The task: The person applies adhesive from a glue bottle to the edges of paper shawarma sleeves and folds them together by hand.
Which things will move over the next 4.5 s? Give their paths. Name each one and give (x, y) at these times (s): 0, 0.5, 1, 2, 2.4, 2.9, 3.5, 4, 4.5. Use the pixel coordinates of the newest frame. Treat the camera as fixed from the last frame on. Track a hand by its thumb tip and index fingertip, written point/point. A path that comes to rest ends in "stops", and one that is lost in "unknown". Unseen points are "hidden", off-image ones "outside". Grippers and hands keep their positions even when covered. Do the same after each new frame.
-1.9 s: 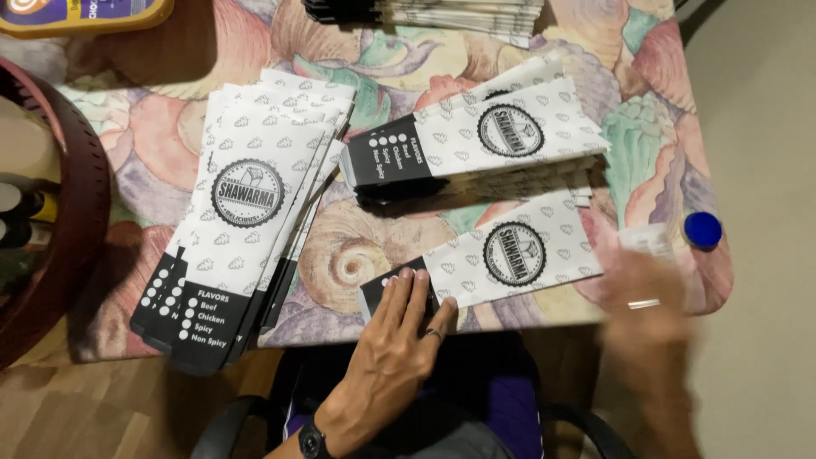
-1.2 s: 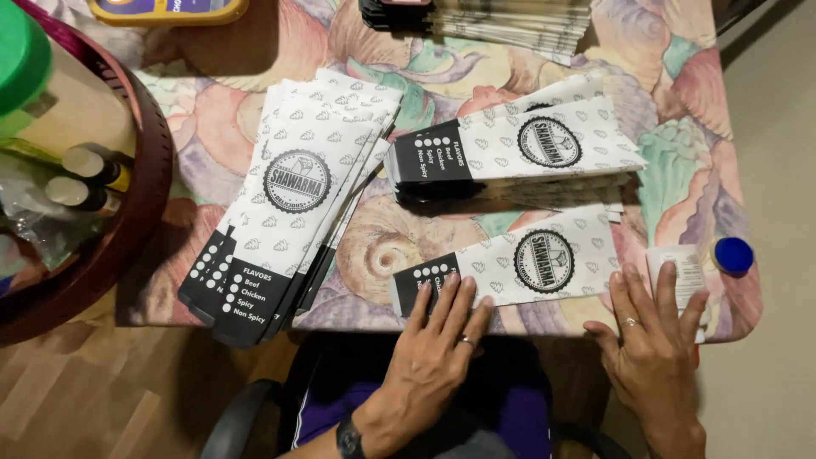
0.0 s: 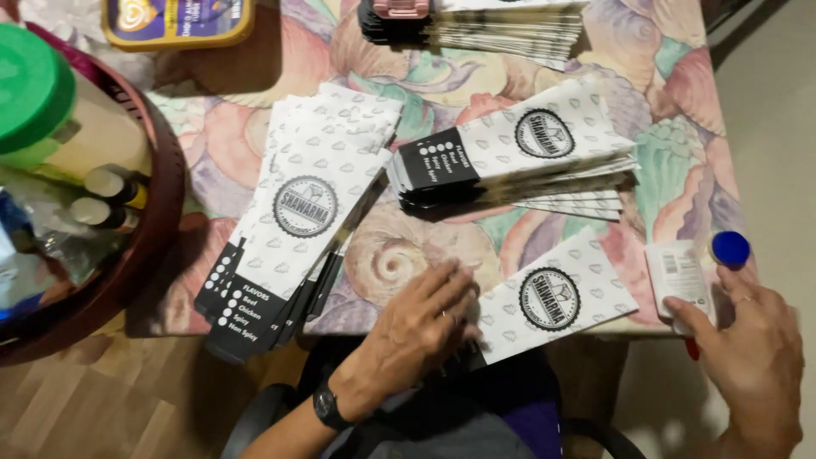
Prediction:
white glue bottle with red tip: (680, 287) (752, 301) (762, 319) (651, 301) (509, 311) (679, 276) stops
black and white shawarma sleeve: (523, 312) (525, 311) (507, 273) (513, 270) (526, 264) (509, 272) (506, 273) (506, 273) (390, 254)
left hand: (485, 327)/(477, 294) (519, 357)/(501, 321) (489, 305)/(480, 304) (474, 268)/(467, 267) (474, 261)/(465, 260) (484, 298)/(470, 296) (460, 330)/(491, 304) (468, 340)/(458, 304) (331, 283)/(328, 253)
right hand: (673, 303)/(720, 270) (730, 306)/(769, 291) (749, 321)/(787, 334) (639, 306)/(695, 283) (492, 326)/(515, 298) (684, 271)/(729, 258) (524, 342)/(535, 287) (583, 317)/(614, 274) (573, 196)/(569, 165)

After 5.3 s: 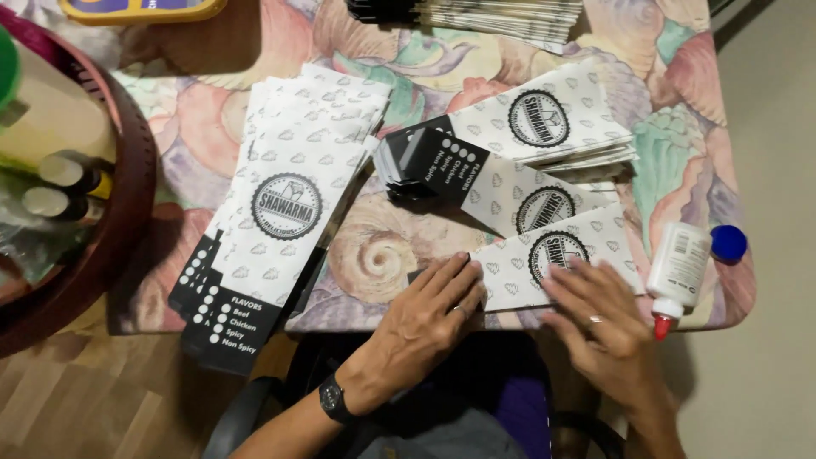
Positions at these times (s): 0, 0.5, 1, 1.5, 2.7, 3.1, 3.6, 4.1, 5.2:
white glue bottle with red tip: (677, 270) (680, 279) (681, 310) (711, 302) (682, 288) (685, 268) stops
black and white shawarma sleeve: (528, 268) (515, 270) (516, 272) (515, 272) (518, 270) (517, 272) (516, 273) (517, 274) (277, 195)
left hand: (469, 309)/(482, 286) (476, 311)/(468, 289) (451, 298)/(455, 292) (458, 290)/(451, 292) (460, 297)/(447, 303) (469, 318)/(472, 301) (445, 333)/(481, 310) (439, 336)/(434, 324) (227, 277)/(202, 252)
right hand: (561, 303)/(553, 282) (688, 299)/(701, 277) (670, 318)/(714, 302) (696, 308)/(740, 309) (682, 292)/(705, 266) (706, 272)/(731, 251) (537, 344)/(551, 292) (582, 318)/(599, 283) (547, 274)/(555, 245)

